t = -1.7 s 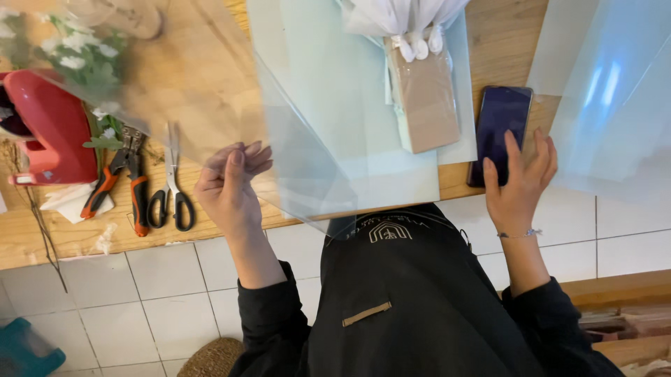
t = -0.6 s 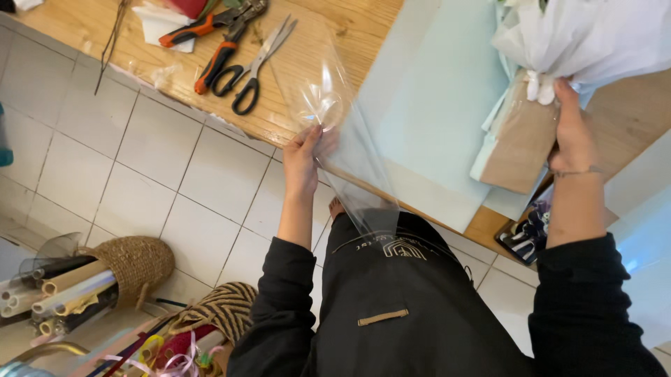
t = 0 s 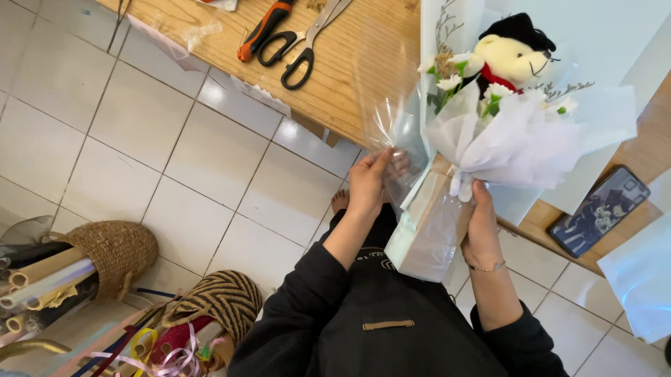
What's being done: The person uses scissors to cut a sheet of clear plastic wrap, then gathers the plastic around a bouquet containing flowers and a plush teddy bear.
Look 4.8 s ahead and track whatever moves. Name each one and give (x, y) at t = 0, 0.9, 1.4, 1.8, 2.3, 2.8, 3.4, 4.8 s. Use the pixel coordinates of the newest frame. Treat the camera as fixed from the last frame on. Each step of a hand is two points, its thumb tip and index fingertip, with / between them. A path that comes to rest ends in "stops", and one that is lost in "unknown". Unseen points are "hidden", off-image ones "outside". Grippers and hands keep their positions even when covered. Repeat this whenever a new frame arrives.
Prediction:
clear plastic wrap sheet: (393, 131) (322, 105) (406, 53) (443, 33) (435, 16) (414, 54) (421, 52) (417, 43)
teddy bear flower bouquet: (493, 136) (581, 100) (573, 87) stops
left hand: (391, 148)/(395, 150) (304, 121)/(313, 115) (381, 95)/(380, 74) (396, 45)/(368, 1) (423, 30)/(416, 24) (404, 43)/(393, 30) (411, 62)/(413, 21) (427, 24)/outside
right hand: (480, 173)/(462, 172) (609, 138)/(611, 150) (372, 97)/(402, 80) (452, 39)/(456, 32) (461, 19)/(462, 12) (424, 79)/(446, 62) (420, 66)/(444, 28) (406, 84)/(424, 47)

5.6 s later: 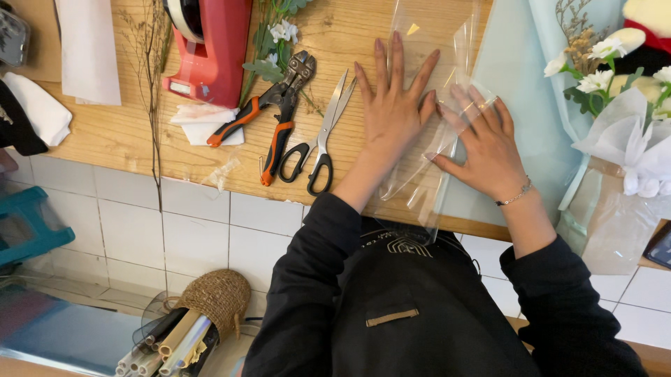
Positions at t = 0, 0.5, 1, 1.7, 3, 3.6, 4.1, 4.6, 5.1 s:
clear plastic wrap sheet: (432, 110) (434, 110) (434, 109) (423, 116) (425, 115) (413, 119) (414, 119) (418, 113) (413, 119)
left hand: (438, 90)/(436, 50) (438, 90)/(435, 48) (439, 91)/(437, 50) (396, 118)/(381, 102) (415, 121)/(409, 119) (400, 109)/(398, 108) (404, 109)/(394, 115) (173, 65)/(186, 77) (161, 90)/(169, 101)
right hand: (429, 157)/(439, 105) (486, 119)/(485, 111) (437, 129)/(438, 110) (427, 133)/(437, 107) (465, 115)/(476, 99) (420, 127)/(425, 120) stops

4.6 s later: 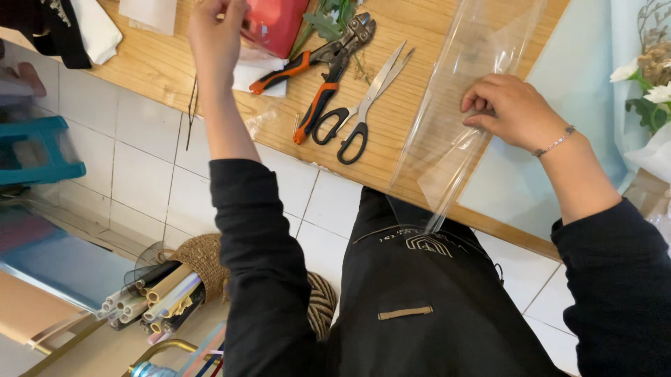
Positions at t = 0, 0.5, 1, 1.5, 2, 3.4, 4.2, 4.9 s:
clear plastic wrap sheet: (464, 105) (459, 110) (460, 110) (455, 112) (458, 112) (450, 115) (456, 108) (532, 115)
left hand: (241, 2)/(250, 17) (226, 23)/(230, 37) (239, 32)/(237, 21) (279, 56)/(270, 19) (458, 144)/(450, 138) (455, 152)/(439, 157) (447, 106)/(422, 118) (494, 116)/(502, 112)
right hand: (467, 123)/(468, 112) (466, 123)/(468, 112) (465, 133)/(466, 113) (461, 135)/(466, 112) (456, 138)/(461, 113) (459, 126)/(460, 109) (462, 127)/(462, 110) (590, 115)/(497, 58)

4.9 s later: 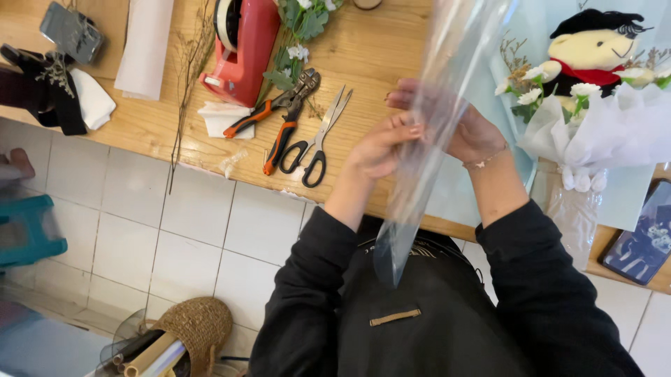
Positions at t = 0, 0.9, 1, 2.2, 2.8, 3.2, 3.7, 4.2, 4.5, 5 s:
clear plastic wrap sheet: (438, 120) (411, 114) (411, 114) (409, 110) stops
left hand: (419, 130)/(424, 126) (387, 102)/(384, 112) (386, 104)/(383, 112) (382, 104)/(378, 103) (371, 110)/(365, 104) (383, 113)/(376, 104) (379, 117)/(378, 111) (205, 76)/(199, 69) (215, 66)/(228, 83) (212, 93)/(203, 84)
right hand: (458, 106)/(399, 82) (423, 98)/(429, 98) (422, 99)/(428, 97) (397, 124)/(392, 102) (398, 126)/(384, 106) stops

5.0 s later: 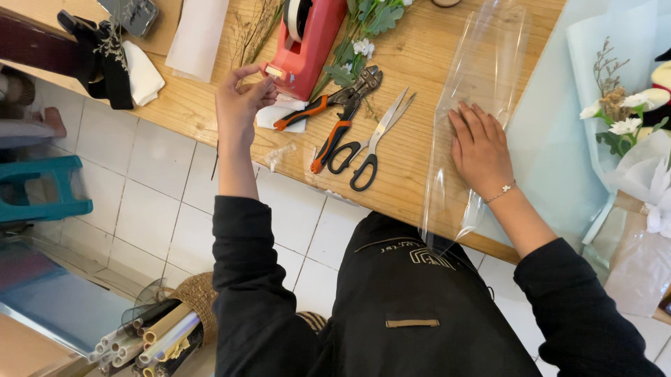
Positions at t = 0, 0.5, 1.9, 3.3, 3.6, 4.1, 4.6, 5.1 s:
clear plastic wrap sheet: (472, 113) (473, 115) (474, 117) (473, 115) (476, 113) (472, 120) (472, 128) (473, 133)
teddy bear flower bouquet: (643, 168) (643, 168) (643, 168) (643, 168) (643, 168) (643, 168) (643, 168) (668, 176)
left hand: (271, 79)/(261, 68) (263, 80)/(266, 68) (461, 126)/(442, 111) (441, 115)/(433, 105) (446, 111)/(422, 91) (452, 116)/(433, 115) (452, 118)/(447, 122) (455, 114)/(448, 122)
right hand: (458, 136)/(451, 112) (459, 137)/(453, 113) (457, 134)/(454, 111) (460, 134)/(458, 111) (461, 133)/(458, 110) (458, 137)/(458, 112) outside outside/(663, 237)

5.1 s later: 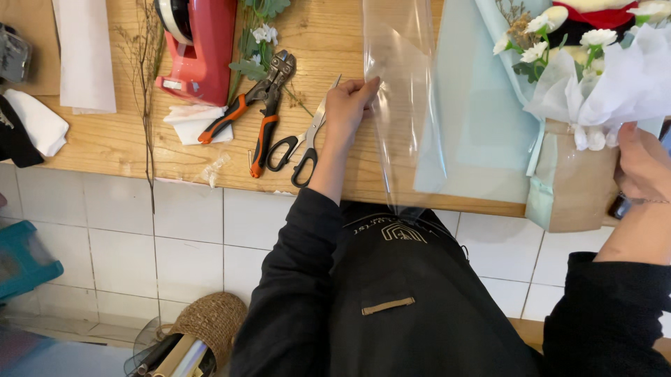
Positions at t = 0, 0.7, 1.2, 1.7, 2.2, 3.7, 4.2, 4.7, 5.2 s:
clear plastic wrap sheet: (402, 94) (417, 96) (414, 100) (419, 100) (422, 96) (411, 90) (405, 96) stops
teddy bear flower bouquet: (592, 89) (524, 94) (507, 103) (500, 107) (549, 89) (506, 89) (504, 90) (505, 96) (495, 99)
left hand: (378, 80)/(375, 90) (404, 103)/(409, 114) (415, 109)/(419, 115) (413, 104)/(414, 111) (416, 108)/(414, 113) (413, 109)/(413, 113) (407, 110)/(408, 111) (401, 111)/(401, 111) (410, 107)/(411, 108)
right hand: (628, 115)/(602, 148) (527, 139)/(508, 138) (501, 131)/(493, 138) (493, 133)/(508, 145) (545, 129)/(521, 131) (496, 125)/(486, 134) (494, 127)/(485, 136) (492, 132)/(486, 140) (488, 134)/(486, 141)

